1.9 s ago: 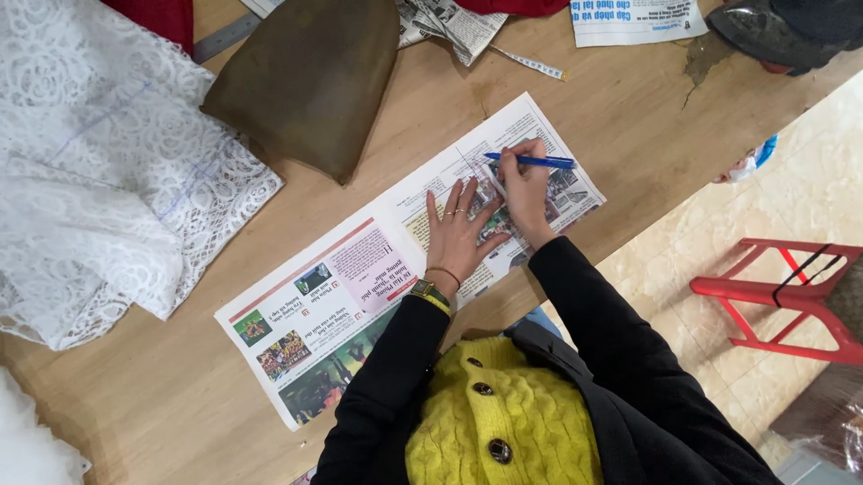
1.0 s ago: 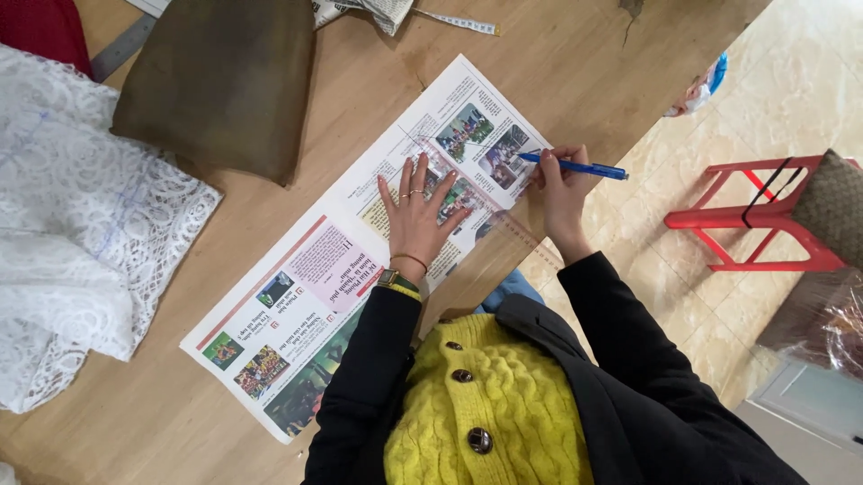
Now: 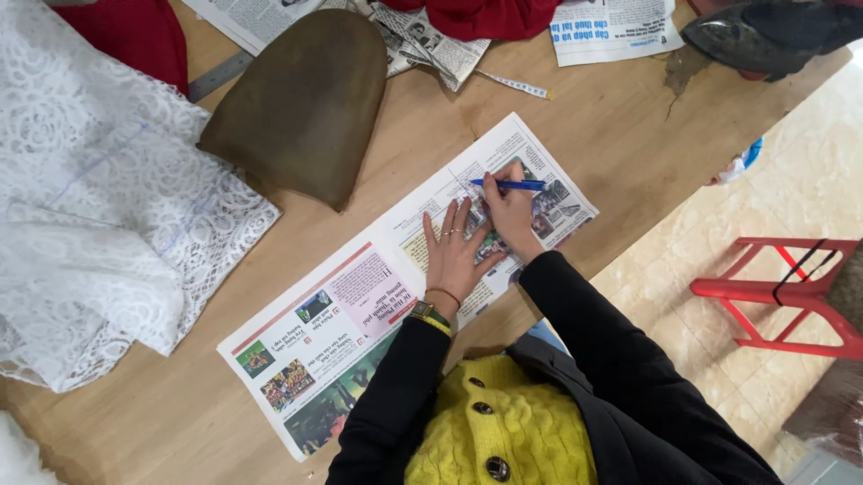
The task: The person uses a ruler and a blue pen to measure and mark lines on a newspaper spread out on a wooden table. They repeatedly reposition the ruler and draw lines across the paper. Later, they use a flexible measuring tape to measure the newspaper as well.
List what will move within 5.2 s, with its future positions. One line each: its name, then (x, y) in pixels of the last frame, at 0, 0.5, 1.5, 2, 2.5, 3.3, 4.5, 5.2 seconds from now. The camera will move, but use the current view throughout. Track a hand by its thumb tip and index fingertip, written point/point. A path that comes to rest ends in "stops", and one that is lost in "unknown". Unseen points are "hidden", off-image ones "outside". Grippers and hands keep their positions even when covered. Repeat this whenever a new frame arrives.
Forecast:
blue pen: (508, 185) (536, 177) (619, 336) (624, 209) (507, 209) (537, 187) (501, 205) (498, 285)
long clear ruler with red markings: (569, 303) (567, 307) (599, 321) (618, 211) (570, 99) stops
left hand: (508, 253)/(491, 223) (508, 253)/(495, 220) (508, 255)/(493, 219) (490, 258)/(464, 218) (480, 277)/(444, 236) (476, 276)/(441, 236) (476, 277)/(442, 235) (474, 284)/(442, 244)
right hand: (487, 172)/(494, 178) (518, 160)/(519, 167) (594, 318)/(611, 327) (596, 199)/(616, 201) (480, 207)/(468, 199) (505, 180)/(508, 186) (470, 205)/(480, 207) (476, 283)/(484, 267)

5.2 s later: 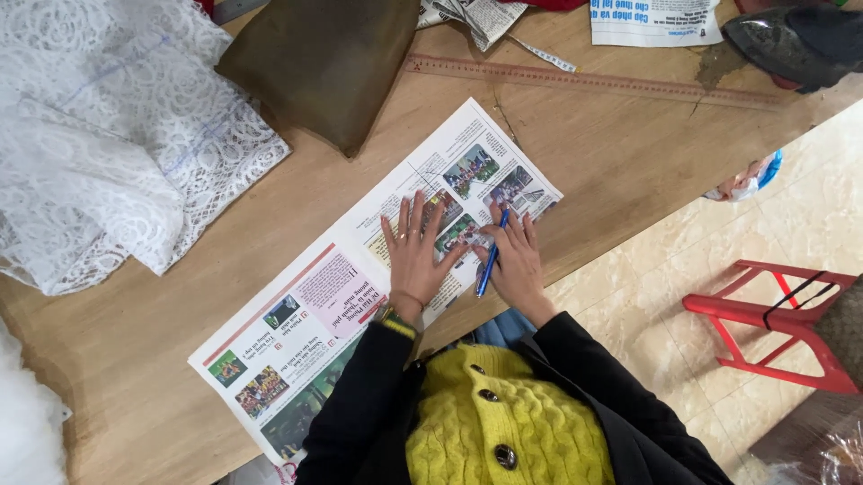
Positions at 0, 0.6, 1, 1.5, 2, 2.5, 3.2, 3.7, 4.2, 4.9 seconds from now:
blue pen: (492, 253) (506, 277) (600, 242) (603, 245) (587, 219) (608, 204) (544, 213) (543, 212) (550, 205) (549, 212)
folded newspaper sheet with colour photos: (376, 284) (389, 310) (489, 297) (531, 302) (540, 298) stops
left hand: (469, 249)/(443, 205) (436, 401)/(433, 379) (496, 419)/(492, 405) (572, 358)/(575, 346) (509, 278)/(496, 241) (503, 255)/(503, 218) (495, 250)/(496, 214) stops
right hand: (471, 249)/(481, 234) (480, 304)/(504, 269) (570, 279)/(587, 237) (585, 285)/(589, 238) (564, 218)/(575, 203) (587, 193)/(569, 190) (512, 207)/(518, 213) (513, 206)/(518, 211) (526, 204)/(527, 201) (529, 204)/(533, 211)

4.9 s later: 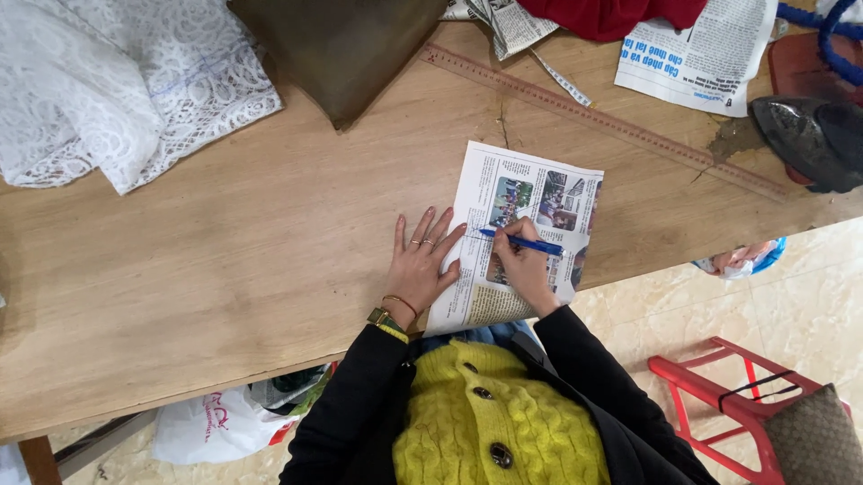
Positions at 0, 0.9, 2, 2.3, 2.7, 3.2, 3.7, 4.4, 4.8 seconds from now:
blue pen: (520, 241) (537, 237) (557, 226) (565, 221) (580, 211) (571, 217) (518, 241) (573, 226) (560, 226)
left hand: (458, 261)/(468, 226) (459, 261)/(468, 227) (459, 261)/(470, 226) (462, 260)/(471, 224) (481, 269)/(487, 233) (482, 270)/(486, 233) (483, 269)/(472, 229) stops
right hand: (503, 228)/(505, 236) (517, 227)/(520, 231) (524, 216)/(528, 220) (533, 212)/(539, 217) (551, 200)/(554, 206) (545, 205)/(549, 210) (496, 228)/(502, 234) (545, 213)/(548, 218) (531, 213)/(535, 219)

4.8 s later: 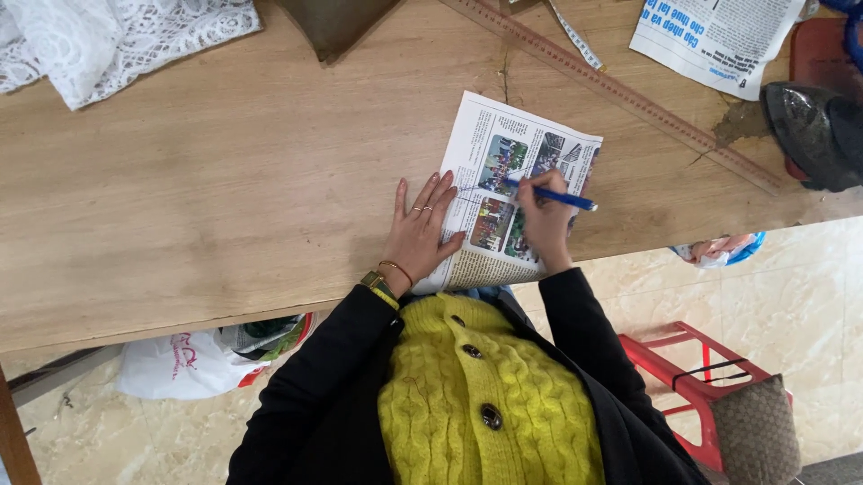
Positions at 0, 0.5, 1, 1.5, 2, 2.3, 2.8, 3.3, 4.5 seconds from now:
blue pen: (550, 194) (573, 179) (582, 179) (585, 175) (594, 172) (592, 172) (615, 180) (568, 202) (578, 197)
folded newspaper sheet with colour photos: (475, 283) (475, 283) (475, 283) (475, 283) (475, 283) (475, 283) (475, 283) (488, 273) (304, 174)
left hand: (464, 233)/(457, 189) (466, 231)/(457, 188) (466, 232)/(457, 188) (466, 232)/(458, 188) (465, 231)/(457, 187) (466, 231)/(457, 187) (466, 230)/(457, 188) (460, 247)/(438, 196) (478, 248)/(485, 205)
right hand: (522, 177)/(525, 184) (549, 165)/(552, 170) (558, 159)/(559, 165) (568, 155)/(568, 163) (577, 152)/(576, 157) (587, 150)/(582, 156) (611, 155)/(609, 157) (543, 192)/(558, 184) (551, 183)/(532, 180)

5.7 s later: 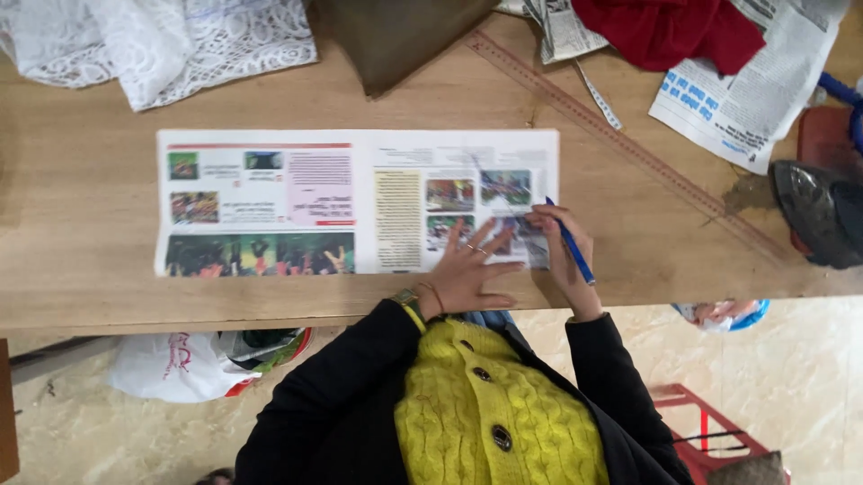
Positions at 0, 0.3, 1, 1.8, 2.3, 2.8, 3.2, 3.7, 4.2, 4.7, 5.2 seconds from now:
blue pen: (570, 242) (649, 180) (716, 215) (291, 317) (299, 303) (268, 254) (199, 204) (193, 201) (272, 290) (506, 203) (515, 185)
folded newspaper sheet with colour photos: (360, 202) (384, 205) stops
long clear ruler with red markings: (627, 148) (627, 148) (648, 105) (366, 320) (198, 448) (191, 436) (194, 422) (196, 403) (22, 404) (299, 196) (364, 189)
left hand: (516, 306)/(526, 265) (492, 268)/(496, 240) (345, 260)/(299, 241) (50, 422)/(76, 407) (197, 369)/(195, 346) (197, 367)/(198, 345) (195, 367)/(196, 344) (196, 368)/(194, 342) outside (261, 222)/(269, 225) (254, 230)/(215, 223)
right hand: (551, 215)/(536, 208) (625, 177)/(639, 149) (671, 194)/(701, 202) (269, 329)/(272, 314) (281, 315)/(281, 305) (236, 264)/(223, 264) (177, 219)/(182, 212) (174, 213)/(178, 207) (239, 304)/(226, 291) (467, 205)/(491, 201) (480, 196)/(500, 177)

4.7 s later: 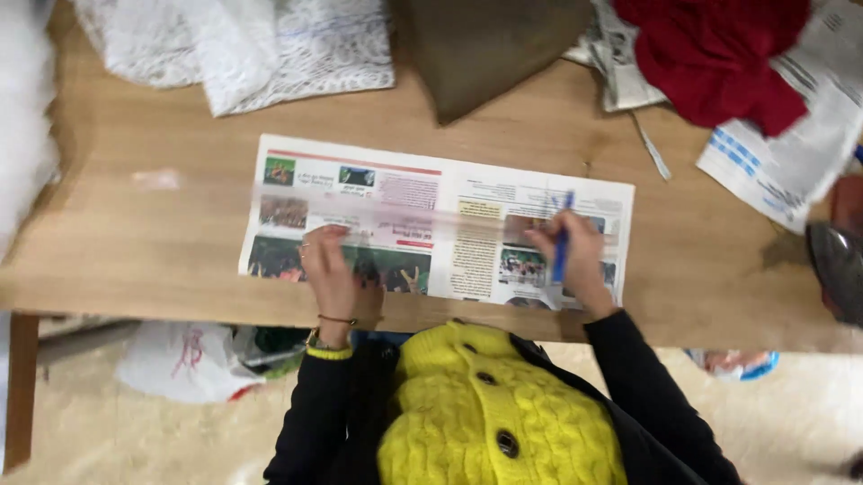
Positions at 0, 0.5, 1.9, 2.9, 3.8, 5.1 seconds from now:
blue pen: (562, 238) (572, 222) (616, 239) (294, 194) (573, 179) (360, 274)
long clear ruler with red markings: (364, 212) (422, 212) (426, 211) (427, 213) (419, 209) (90, 255)
left hand: (332, 233)/(337, 236) (318, 239)/(281, 229) (328, 235)/(283, 217) (341, 222)/(292, 217) (515, 259)/(491, 212) (133, 326)/(137, 324)
right hand: (523, 236)/(547, 235) (535, 228)/(557, 213) (599, 215)/(591, 206) (277, 201)/(280, 199) (552, 185)/(549, 182) (349, 263)/(337, 270)

